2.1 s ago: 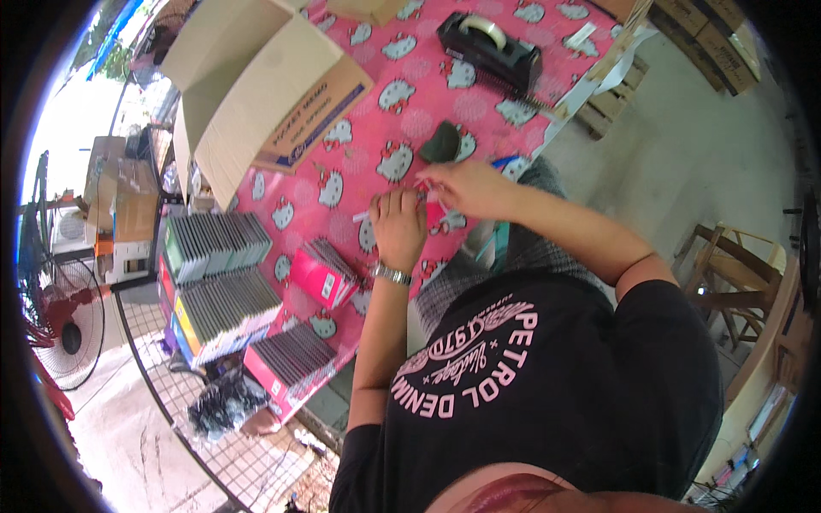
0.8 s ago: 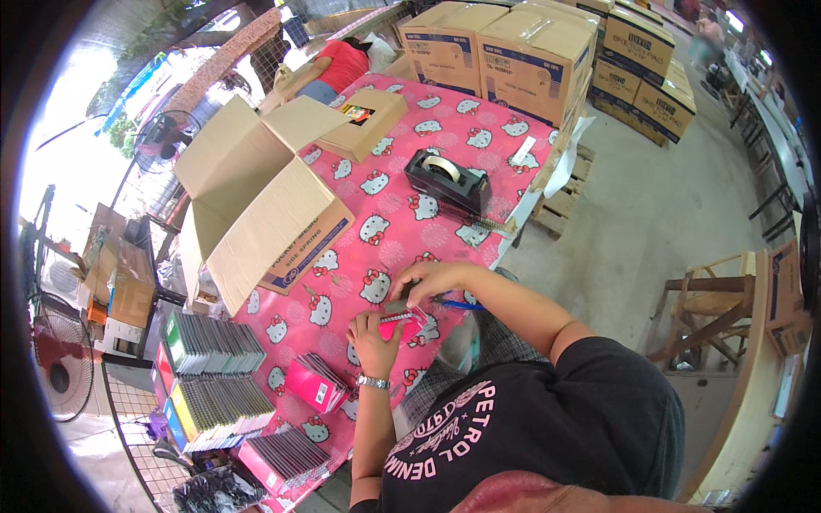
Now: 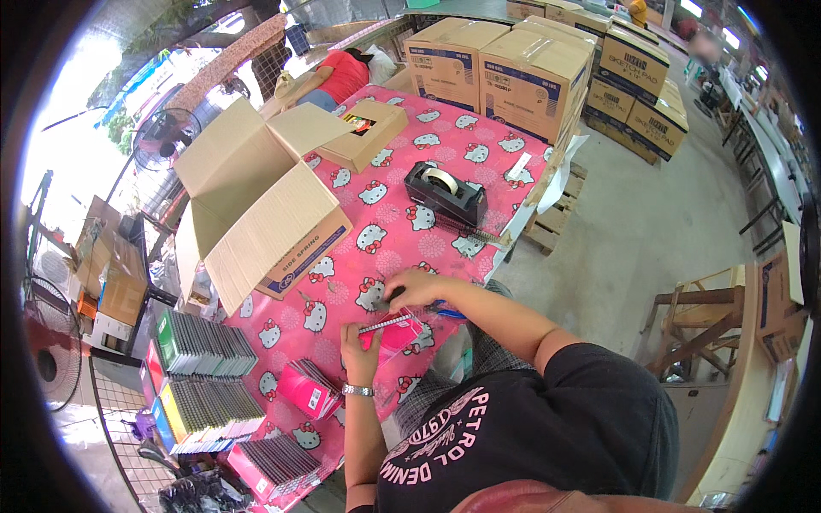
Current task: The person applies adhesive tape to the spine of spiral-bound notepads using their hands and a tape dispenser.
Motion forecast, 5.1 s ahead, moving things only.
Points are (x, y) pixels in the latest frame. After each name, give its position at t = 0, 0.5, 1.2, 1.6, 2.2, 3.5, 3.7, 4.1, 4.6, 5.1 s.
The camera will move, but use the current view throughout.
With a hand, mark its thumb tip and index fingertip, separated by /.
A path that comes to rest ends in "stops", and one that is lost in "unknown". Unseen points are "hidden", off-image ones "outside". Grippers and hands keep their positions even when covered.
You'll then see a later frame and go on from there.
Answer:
dark green rubber pad: (391, 299) (400, 280) stops
blue-handled pliers: (448, 312) (448, 316) (379, 350) (377, 350) (431, 306) (439, 298) stops
pink pocket notepad: (387, 324) (383, 327) (382, 318) (383, 316) (297, 353) (297, 388) stops
left hand: (377, 332)/(364, 327) (355, 338)/(352, 335) (360, 347)/(354, 333) (360, 351)/(356, 336) (278, 362)/(275, 354) (321, 406)/(312, 406) (369, 367)/(358, 356) (394, 352)/(394, 335) (398, 351)/(396, 334) (383, 344)/(378, 333)
right hand: (395, 309)/(388, 300) (453, 326)/(446, 298) (391, 361)/(374, 333) (394, 360)/(375, 339) (449, 309)/(441, 286) (461, 226)/(452, 212) (439, 252)/(428, 242) (416, 308)/(404, 300) (422, 314)/(410, 307) (409, 319)/(405, 316)

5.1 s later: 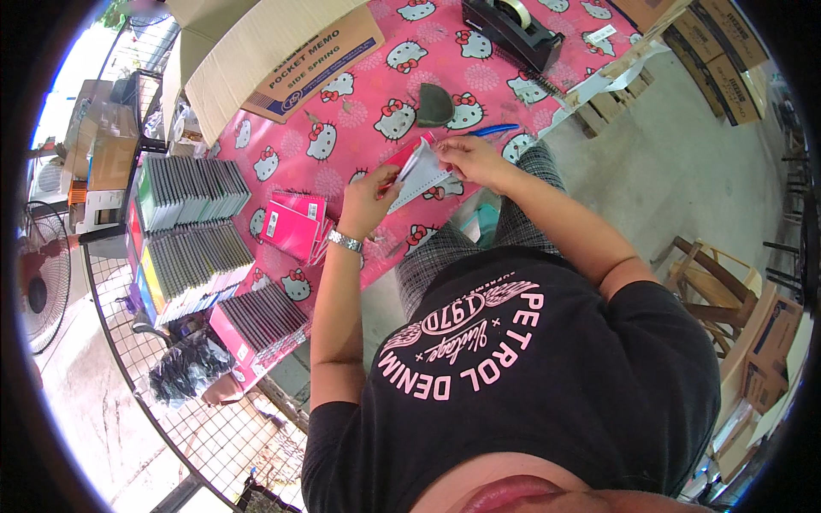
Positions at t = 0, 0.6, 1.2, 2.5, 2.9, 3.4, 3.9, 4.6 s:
dark green rubber pad: (434, 105) (434, 105) (434, 105) (434, 105) (434, 105) (435, 147) (435, 145) (447, 115)
left hand: (400, 183)/(396, 168) (392, 180)/(384, 167) (396, 170)/(394, 153) (417, 167)/(408, 151) (410, 178)/(404, 167) (418, 179)/(400, 168) (420, 178)/(403, 163) (413, 176)/(405, 167)
right hand: (437, 157)/(433, 153) (427, 156)/(418, 147) (436, 156)/(423, 134) (437, 166)/(426, 149) (422, 154)/(412, 136) (441, 163)/(419, 153) (443, 161)/(424, 155) (447, 134)/(440, 110)

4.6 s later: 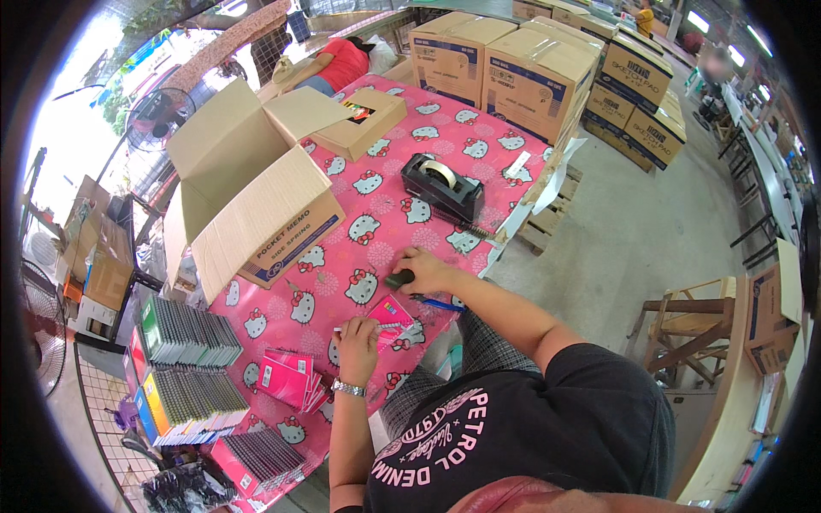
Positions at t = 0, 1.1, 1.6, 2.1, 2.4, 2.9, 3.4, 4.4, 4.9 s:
dark green rubber pad: (400, 278) (375, 312) (365, 320) (365, 310) (369, 294) (399, 262) stops
blue-handled pliers: (437, 303) (437, 303) (437, 303) (437, 303) (437, 303) (422, 317) (371, 354) (441, 289) (441, 289)
pink pocket notepad: (381, 327) (380, 326) (376, 328) (375, 323) (376, 319) (376, 317) (373, 313) (285, 381) (285, 381)
left hand: (381, 333)/(374, 326) (371, 334)/(361, 323) (358, 334)/(352, 323) (362, 329)/(351, 320) (359, 329)/(350, 322) (352, 331)/(350, 329) (351, 342)/(348, 336) (394, 344)/(390, 330) (368, 332)/(366, 315)
right hand: (404, 293)/(395, 273) (378, 316)/(367, 312) (376, 319)/(363, 318) (368, 313)/(358, 314) (375, 305)/(363, 289) (437, 325)/(430, 296) (385, 363)/(378, 342) (453, 225)/(450, 216) (430, 257)/(425, 236)

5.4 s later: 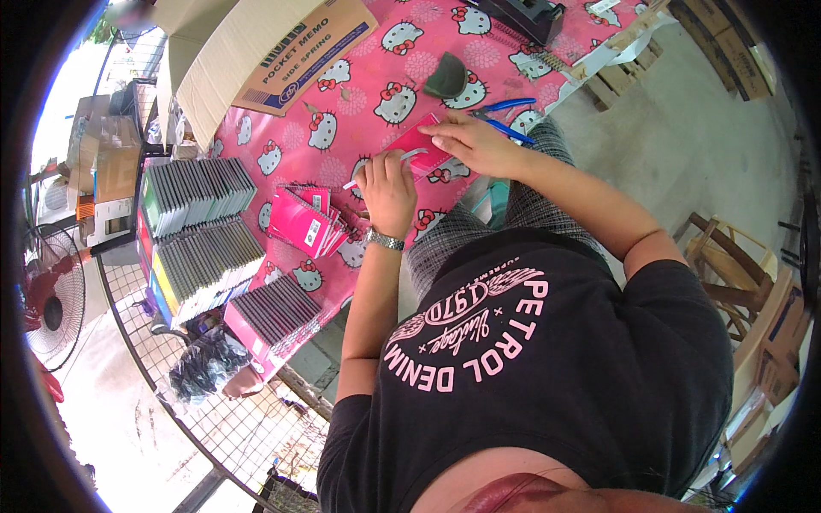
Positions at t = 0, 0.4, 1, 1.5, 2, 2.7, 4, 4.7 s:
dark green rubber pad: (445, 77) (445, 77) (445, 77) (445, 77) (445, 77) (445, 77) (415, 148) (395, 143)
left hand: (408, 163)/(399, 150) (408, 159)/(397, 149) (417, 155)/(399, 153) (413, 160)/(396, 156) (413, 160)/(400, 156) (431, 158)/(420, 147) (410, 172)/(394, 161) (391, 174)/(378, 161)
right hand: (436, 146)/(422, 129) (432, 144)/(417, 135) (429, 152)/(415, 147) (430, 156)/(415, 152) (426, 157)/(407, 149) (447, 154)/(436, 142) (439, 149)/(411, 148) (415, 153)/(397, 148)

